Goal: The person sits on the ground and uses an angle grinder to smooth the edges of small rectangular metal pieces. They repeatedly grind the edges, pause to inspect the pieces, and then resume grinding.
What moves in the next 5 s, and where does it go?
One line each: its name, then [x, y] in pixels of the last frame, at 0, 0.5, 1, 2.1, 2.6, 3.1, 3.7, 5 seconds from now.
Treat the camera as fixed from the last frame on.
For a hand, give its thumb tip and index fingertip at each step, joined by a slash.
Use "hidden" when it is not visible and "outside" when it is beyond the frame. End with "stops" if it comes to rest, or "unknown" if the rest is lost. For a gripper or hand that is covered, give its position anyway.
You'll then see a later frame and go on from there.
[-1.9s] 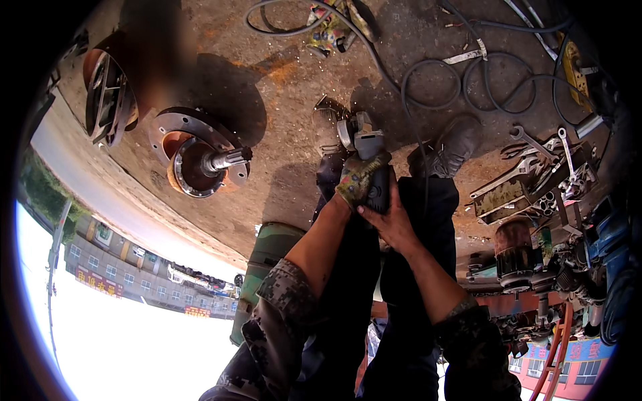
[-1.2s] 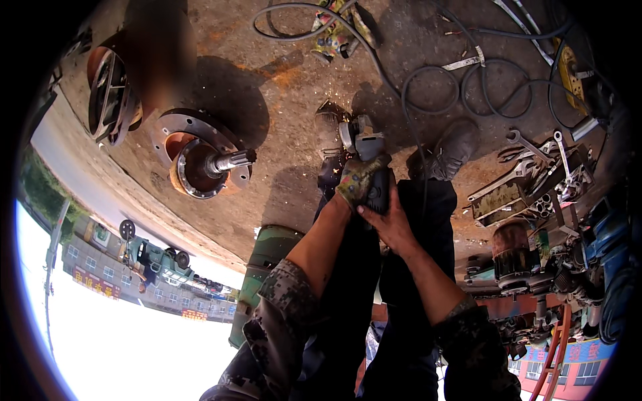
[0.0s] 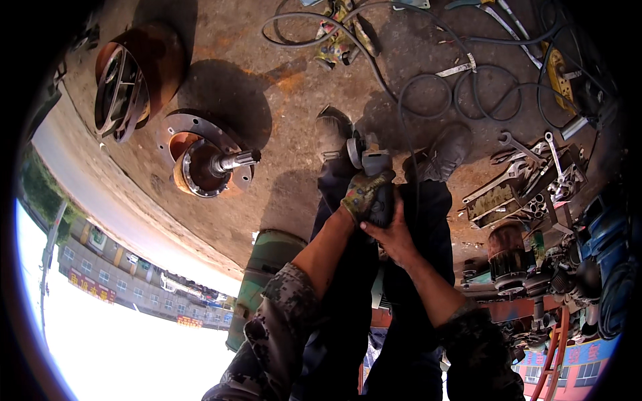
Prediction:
corded angle grinder: [378, 180] [386, 179] [400, 172] [391, 176] [404, 183] [403, 184] [400, 185] [388, 183]
left hand: [390, 184]/[390, 180] [392, 182]/[395, 174] [327, 116]/[318, 115] [383, 188]/[392, 185] [336, 151]/[333, 144] [344, 126]/[338, 127] [346, 168]/[342, 160] [361, 185]/[361, 186]
right hand: [361, 225]/[389, 186] [373, 229]/[398, 183] [388, 223]/[413, 177] [389, 224]/[405, 176] [394, 229]/[413, 185] [393, 232]/[414, 187] [393, 229]/[412, 185] [385, 228]/[403, 183]

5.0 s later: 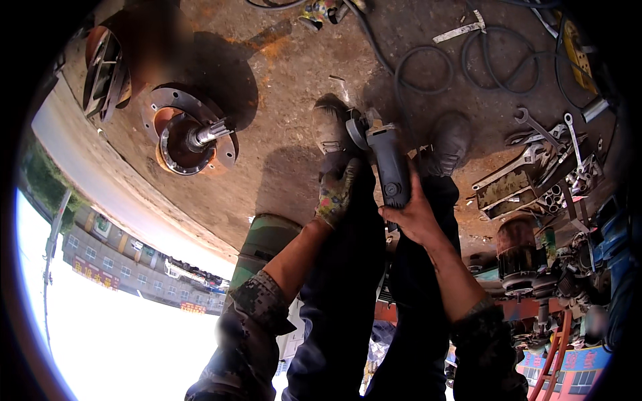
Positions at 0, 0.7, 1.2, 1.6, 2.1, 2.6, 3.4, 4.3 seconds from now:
left hand: [355, 161]/[357, 164] [382, 155]/[400, 162] [389, 152]/[399, 156] [401, 153]/[408, 158] [390, 149]/[395, 152] stops

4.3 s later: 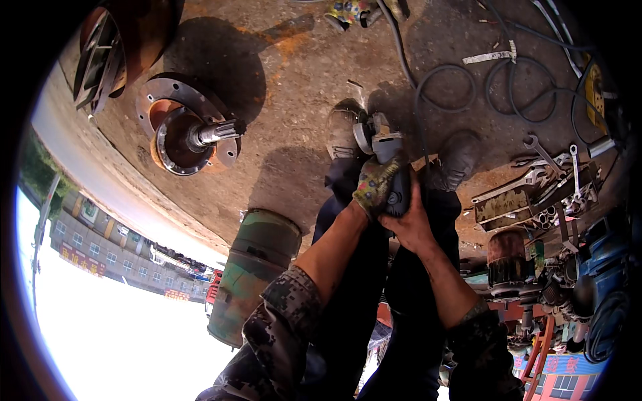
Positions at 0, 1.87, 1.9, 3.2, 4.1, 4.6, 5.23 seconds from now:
corded angle grinder: [391, 166] [388, 165] [388, 165] [453, 148] [484, 87] [478, 98] [476, 100]
small metal pin: [362, 101] [362, 101] [362, 101] hidden [361, 55] [381, 62] [376, 58]
left hand: [403, 158]/[404, 163] [403, 157]/[400, 163] [403, 157]/[400, 163] [375, 160]/[373, 150] [354, 67]/[357, 56] [377, 70]/[377, 67] [371, 67]/[370, 66]
right hand: [380, 217]/[410, 168] [375, 214]/[405, 169] [375, 214]/[405, 169] [437, 167]/[446, 137] [473, 131]/[494, 63] [465, 140]/[491, 70] [466, 143]/[491, 75]

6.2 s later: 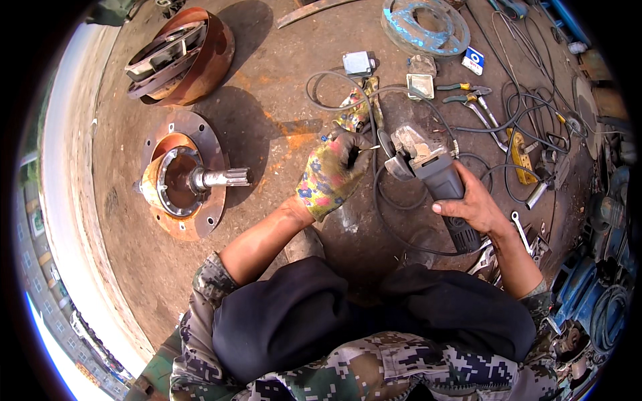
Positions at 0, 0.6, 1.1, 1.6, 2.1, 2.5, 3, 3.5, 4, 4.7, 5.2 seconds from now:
small metal pin: [373, 148] [371, 147] [366, 146] [371, 148] [368, 148] [363, 142] [369, 143] [372, 145] [372, 142] [374, 146] [368, 136]
left hand: [364, 156]/[361, 150] [363, 148]/[356, 151] [362, 147]/[357, 154] [363, 152]/[357, 148] [361, 145]/[354, 158] [353, 137]/[363, 153] [361, 144]/[370, 156] [366, 145]/[369, 152] [365, 146]/[369, 157] [369, 154]/[364, 152] [362, 135]/[366, 159]
right hand: [435, 210]/[440, 165] [431, 211]/[450, 162] [434, 208]/[442, 164] [432, 213]/[436, 170] [428, 216]/[445, 166] [428, 211]/[441, 168] [427, 214]/[441, 168] [428, 214]/[436, 171] [427, 211]/[444, 170] [432, 212]/[450, 166] [432, 209]/[454, 164]

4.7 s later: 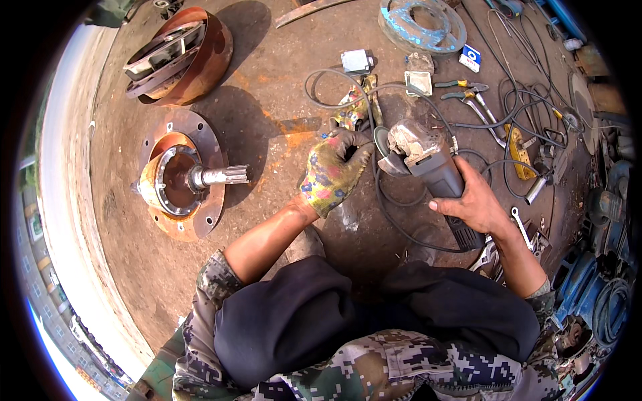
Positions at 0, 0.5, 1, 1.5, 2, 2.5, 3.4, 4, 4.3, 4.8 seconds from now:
corded angle grinder: [437, 173] [440, 172] [437, 175] [430, 187] [428, 185] [432, 184] [431, 183] [434, 179] [444, 158] [443, 150]
small metal pin: [372, 142] [367, 132] hidden hidden hidden hidden hidden hidden [320, 157] [320, 157]
small metal pin: hidden hidden hidden [352, 155] [364, 158] [362, 154] [365, 156] [340, 160] [330, 162] [330, 162]
left hand: [368, 149]/[363, 148] [360, 131]/[365, 155] [333, 185]/[334, 178] [350, 161]/[354, 157] [360, 162]/[363, 163] [357, 160]/[355, 156] [361, 151]/[364, 172] [358, 179]/[351, 165] [418, 259]/[443, 248] [419, 240]/[427, 216]
right hand: [432, 206]/[448, 161] [432, 204]/[452, 159] [433, 206]/[453, 161] [424, 216]/[441, 176] [423, 216]/[441, 172] [426, 215]/[438, 175] [427, 214]/[443, 172] [427, 206]/[436, 173] [432, 171]/[434, 158] [437, 152]/[434, 153]

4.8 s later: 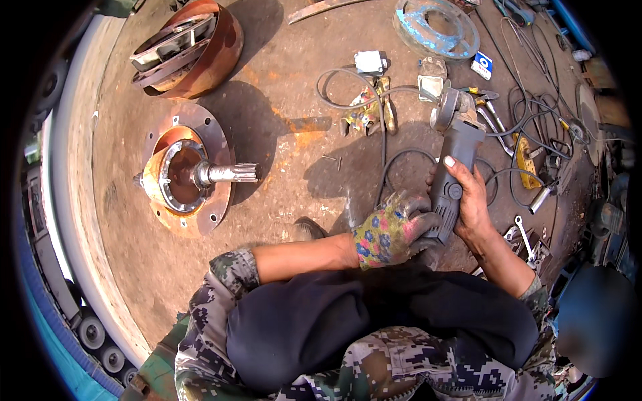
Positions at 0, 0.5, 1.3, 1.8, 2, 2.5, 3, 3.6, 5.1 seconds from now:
corded angle grinder: [456, 158] [384, 145] [293, 130] [300, 136] [298, 133] [302, 137] stops
small metal pin: [339, 162] [339, 162] [339, 162] [339, 162] [339, 162] [339, 162] [339, 162] [354, 160] [373, 161]
small green and white box: [430, 88] [430, 88] [432, 89] [464, 65] [491, 58] [402, 164] [340, 191] [336, 171] [361, 164]
left hand: [427, 246]/[437, 222] [400, 204]/[384, 176] [313, 174]/[296, 152] [309, 177]/[281, 151] [309, 176]/[281, 152] [355, 159]/[387, 149] [332, 187]/[340, 179] [342, 190]/[325, 162] [359, 199]/[365, 186]
right hand: [450, 159]/[445, 160] [380, 146]/[372, 145] [443, 87]/[449, 75] [475, 63]/[483, 55] [501, 61]/[510, 59] [420, 183]/[416, 180] [354, 165]/[347, 158] [365, 166]/[361, 162] [379, 173]/[379, 164]

